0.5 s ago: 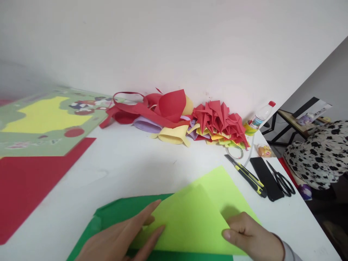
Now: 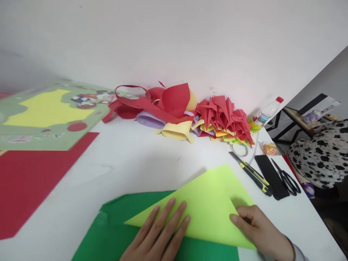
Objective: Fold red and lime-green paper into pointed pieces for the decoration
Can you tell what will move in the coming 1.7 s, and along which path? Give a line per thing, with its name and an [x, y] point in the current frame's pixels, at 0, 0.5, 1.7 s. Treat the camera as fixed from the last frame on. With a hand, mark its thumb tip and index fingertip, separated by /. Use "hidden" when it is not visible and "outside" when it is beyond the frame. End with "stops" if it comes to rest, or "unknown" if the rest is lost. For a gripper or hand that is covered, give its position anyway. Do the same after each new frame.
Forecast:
lime-green paper sheet: [200, 210] [206, 211] [211, 215]
right hand: [229, 216]/[248, 227] [229, 218]/[246, 231] [229, 239]/[241, 241]

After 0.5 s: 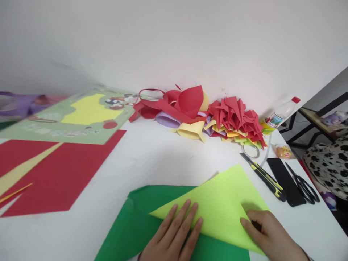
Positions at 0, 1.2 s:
lime-green paper sheet: [217, 209] [223, 213]
right hand: [241, 219]/[258, 234] [241, 239]/[254, 243]

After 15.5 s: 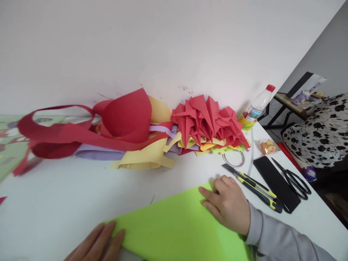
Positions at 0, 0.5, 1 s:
lime-green paper sheet: [177, 228] [179, 229] [187, 234]

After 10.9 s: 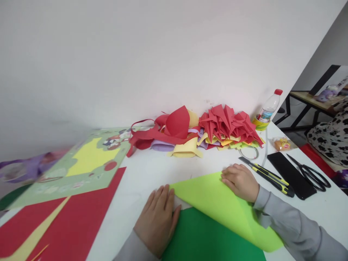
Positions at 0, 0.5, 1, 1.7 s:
left hand: [178, 205]/[173, 191] [171, 202]/[168, 188] [170, 203]/[173, 191] [177, 221]/[186, 204]

